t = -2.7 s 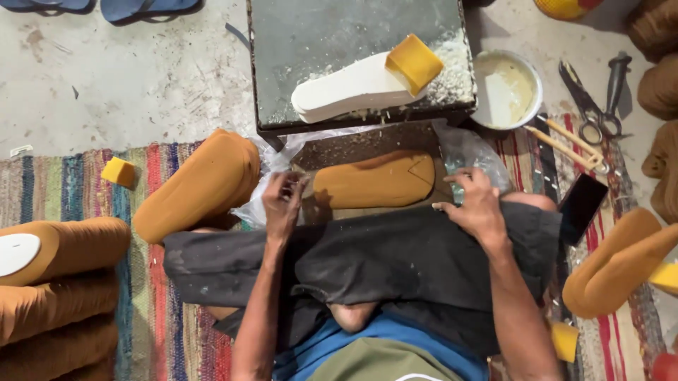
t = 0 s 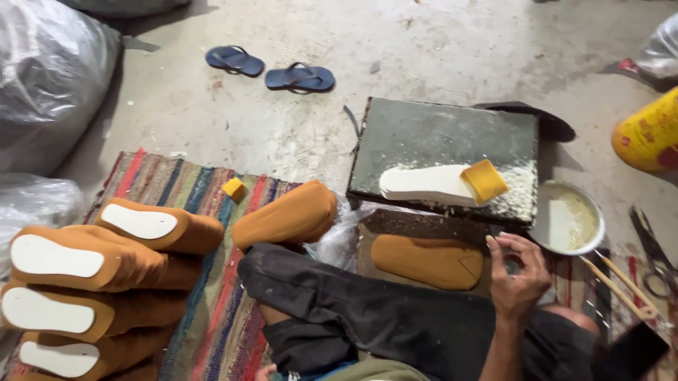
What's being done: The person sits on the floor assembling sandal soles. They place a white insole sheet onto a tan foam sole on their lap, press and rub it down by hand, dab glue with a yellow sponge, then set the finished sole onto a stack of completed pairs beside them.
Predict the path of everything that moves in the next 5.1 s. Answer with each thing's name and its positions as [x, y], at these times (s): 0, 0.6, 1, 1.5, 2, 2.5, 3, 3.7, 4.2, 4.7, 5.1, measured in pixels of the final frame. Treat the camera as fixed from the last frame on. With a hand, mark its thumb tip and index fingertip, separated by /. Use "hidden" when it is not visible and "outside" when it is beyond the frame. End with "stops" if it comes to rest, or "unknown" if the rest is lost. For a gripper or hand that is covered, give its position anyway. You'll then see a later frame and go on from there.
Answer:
yellow glue sponge: [484, 181] [505, 195] [576, 219] [569, 204] [452, 182] [487, 177] [384, 217] [537, 215] [470, 179] [464, 183] [464, 183]
white insole sheet: [434, 182] [434, 182] [434, 182] [434, 182] [434, 182] [434, 182] [434, 182] [447, 188] [376, 194] [405, 240] [392, 258]
left hand: [292, 363]/[265, 352] [400, 207]/[397, 192] [385, 202]/[380, 193] [381, 206]/[381, 199] [378, 206]/[386, 201] [389, 202]/[384, 200] [460, 174]/[487, 167] [384, 204]/[385, 199] [312, 209]/[310, 202] [333, 238]/[330, 234] [336, 267]/[336, 263]
right hand: [495, 238]/[503, 240] [504, 203]/[516, 184] [563, 232]/[583, 224] [570, 214]/[580, 203] [454, 198]/[457, 185] [472, 195]/[468, 172] [373, 230]/[375, 214] [525, 224]/[540, 209] [456, 202]/[472, 180] [459, 237]/[472, 223] [452, 255]/[470, 235]

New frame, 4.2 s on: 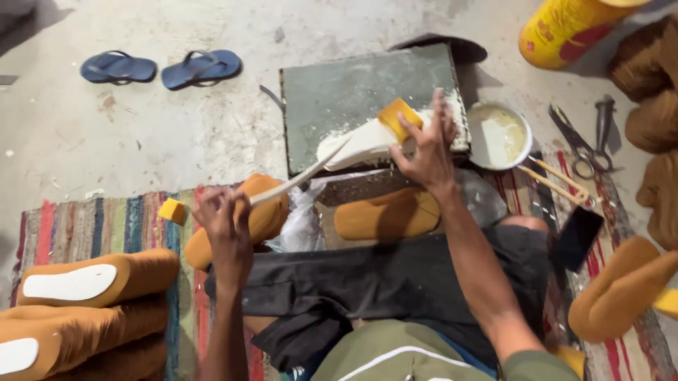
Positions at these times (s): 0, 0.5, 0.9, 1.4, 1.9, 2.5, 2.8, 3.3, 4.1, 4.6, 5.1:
white insole sheet: [299, 178] [347, 212] [344, 231] [346, 229] [383, 218] [385, 217] [387, 219] [388, 220] [390, 212] [390, 212] hidden
tan sole-shaped piece: [244, 217] [244, 217] [244, 217] [244, 217] [244, 217] [244, 217] [244, 217] [244, 217] [241, 212] [374, 271] [391, 216]
left hand: [251, 207]/[246, 201] [284, 228]/[279, 225] [299, 253]/[298, 249] [295, 244]/[290, 238] [333, 230]/[321, 221] [347, 225]/[335, 220] [352, 227]/[338, 221] [350, 227]/[337, 221] [238, 204]/[237, 198] [348, 295]/[347, 274] [338, 228]/[337, 220]
right hand: [394, 145]/[402, 118] [406, 181]/[414, 163] [407, 198]/[417, 173] [401, 211]/[402, 194] [434, 202]/[443, 188] [428, 215]/[425, 210] [422, 237]/[400, 214] [421, 240]/[398, 218] [474, 216]/[473, 214] [412, 255]/[415, 242] [430, 205]/[431, 198]

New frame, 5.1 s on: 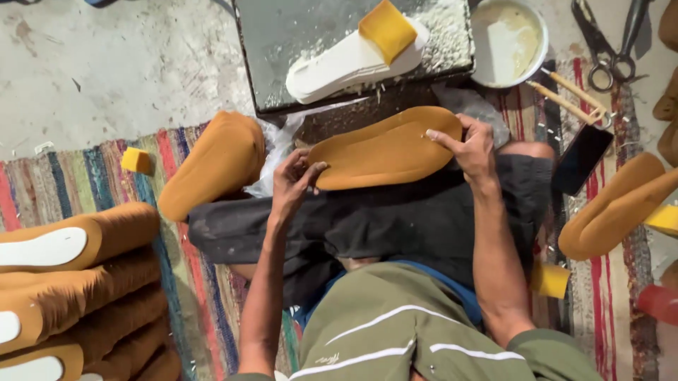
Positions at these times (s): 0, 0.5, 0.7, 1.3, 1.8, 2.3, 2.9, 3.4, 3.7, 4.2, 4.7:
yellow glue sponge: [387, 31] [387, 31] [387, 31] [533, 55] [516, 44] [437, 30] [385, 62] [375, 121] [372, 77] [405, 40] [408, 39]
white insole sheet: [353, 59] [353, 59] [353, 59] [353, 59] [353, 59] [353, 59] [353, 59] [353, 59] [359, 63] [316, 114] [347, 181]
left hand: [322, 166]/[321, 156] [329, 158]/[322, 154] [316, 145]/[304, 138] [321, 107]/[310, 86] [313, 109]/[310, 93] [309, 104]/[317, 94] [379, 49]/[386, 32] [337, 82]/[353, 54] [305, 104]/[303, 92] [233, 132]/[228, 121] [283, 187]/[282, 183]
right hand: [429, 135]/[431, 125] [419, 132]/[434, 137] [446, 111]/[463, 119] [533, 73]/[549, 38] [503, 66]/[516, 40] [426, 56]/[420, 31] [399, 85]/[399, 62] [364, 143]/[357, 121] [384, 102]/[374, 81] [404, 85]/[407, 51] [413, 167]/[411, 150]

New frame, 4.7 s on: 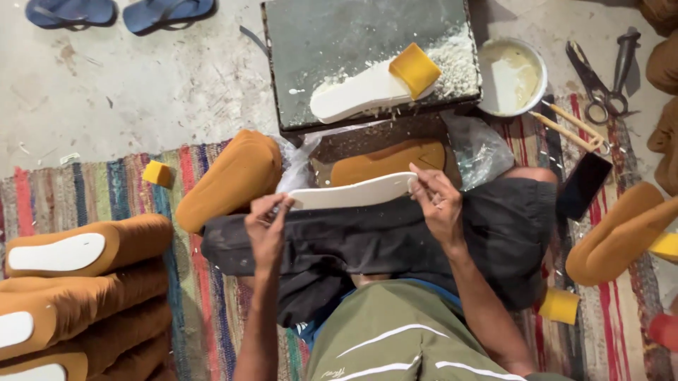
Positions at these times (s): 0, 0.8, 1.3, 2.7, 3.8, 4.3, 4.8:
yellow glue sponge: [414, 70] [414, 70] [414, 70] [414, 70] [414, 70] [414, 70] [462, 59]
white insole sheet: [352, 194] [381, 173] [383, 167] [382, 170] hidden hidden hidden
tan sole-shaped piece: [228, 181] [228, 181] [228, 181] [350, 238] [388, 164] [380, 168] [393, 163]
left hand: [290, 202]/[289, 197] [337, 180]/[321, 171] [339, 177]/[324, 168] [344, 225]/[354, 201] [334, 176]/[329, 166] [327, 178]/[318, 167] [322, 128]/[319, 112]
right hand: [414, 183]/[411, 168] [422, 157]/[436, 147] [419, 185]/[394, 164] [377, 216]/[380, 197] [422, 152]/[430, 149] [432, 147]/[443, 150] [462, 77]/[473, 59]

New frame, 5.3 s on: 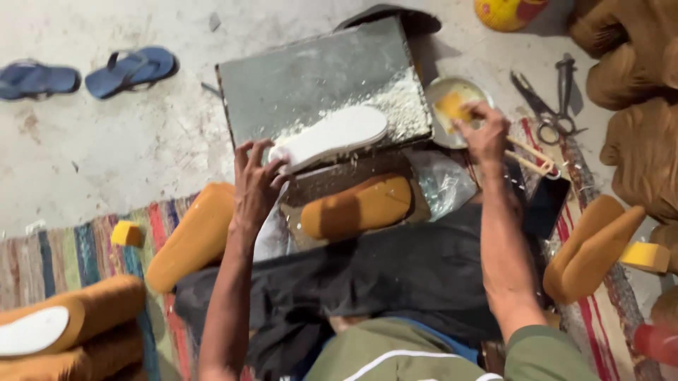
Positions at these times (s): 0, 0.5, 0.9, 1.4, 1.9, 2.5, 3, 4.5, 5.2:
yellow glue sponge: [452, 106] [387, 103] [355, 98] [270, 165] [330, 140] [365, 111] [365, 104] stops
white insole sheet: [329, 135] [329, 135] [329, 135] [329, 135] [342, 125] [280, 172] [338, 221] [356, 197] [357, 196]
left hand: [287, 174]/[285, 158] [287, 168]/[295, 158] [287, 170]/[293, 162] [352, 115]/[383, 76] [288, 160]/[287, 153] [220, 194]/[216, 184] [282, 231]/[276, 223] [318, 213]/[301, 200] [209, 215]/[208, 207]
right hand: [454, 118]/[458, 108] [378, 127]/[369, 111] [363, 120]/[352, 106] [293, 194]/[294, 181] [342, 157]/[325, 138] [366, 142]/[368, 110] [391, 193]/[393, 179] [396, 216]/[369, 194] [437, 198]/[435, 195]

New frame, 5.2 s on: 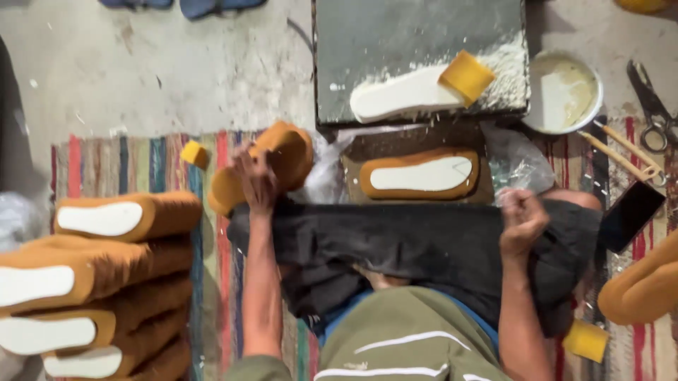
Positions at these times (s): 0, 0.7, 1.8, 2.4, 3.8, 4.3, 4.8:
yellow glue sponge: [466, 77] [466, 77] [479, 77] [550, 104] [438, 89] [446, 112] [526, 110]
white insole sheet: [411, 93] [411, 93] [411, 93] [411, 93] [411, 93] [429, 90] [419, 100]
tan sole-shaped piece: [257, 167] [446, 170] [423, 178] stops
left hand: [271, 156]/[272, 148] [381, 185]/[381, 175] [378, 120]/[374, 102] [376, 123]/[373, 108] [468, 61]/[494, 44] [366, 121]/[380, 99] [365, 115]/[363, 106]
right hand: [509, 198]/[506, 194] [490, 163]/[494, 155] [477, 91]/[496, 69] [554, 115]/[555, 105] [434, 108]/[438, 91] [421, 135]/[417, 110] [519, 122]/[531, 96]

